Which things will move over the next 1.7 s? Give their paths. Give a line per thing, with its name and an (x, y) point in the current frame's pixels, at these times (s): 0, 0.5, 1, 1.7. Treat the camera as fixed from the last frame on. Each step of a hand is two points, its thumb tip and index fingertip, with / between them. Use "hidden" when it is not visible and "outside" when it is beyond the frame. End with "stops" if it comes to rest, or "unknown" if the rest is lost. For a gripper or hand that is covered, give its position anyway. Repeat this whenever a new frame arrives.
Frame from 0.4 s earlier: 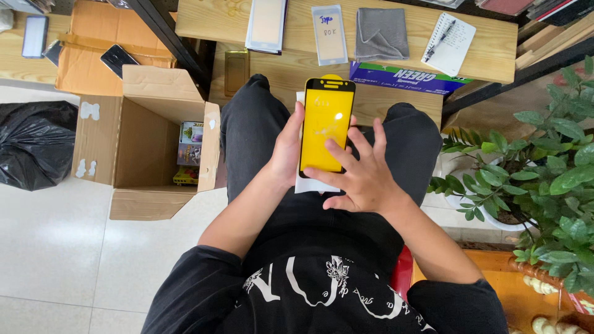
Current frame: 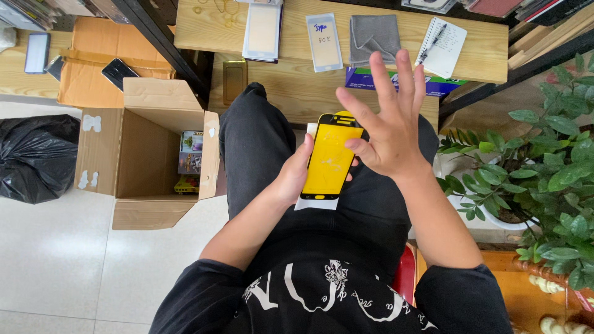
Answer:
yellow screen protector with black border: (330, 158) (377, 134) (398, 116) hidden
white screen protector sleeve: (316, 203) (327, 194) (335, 195) (305, 124)
left hand: (310, 133)/(347, 139) (322, 152)/(353, 161) (338, 169)/(349, 170) (303, 87)/(307, 92)
right hand: (344, 151)/(329, 98) (424, 124)/(383, 80) (462, 90)/(413, 45) (353, 102)/(325, 95)

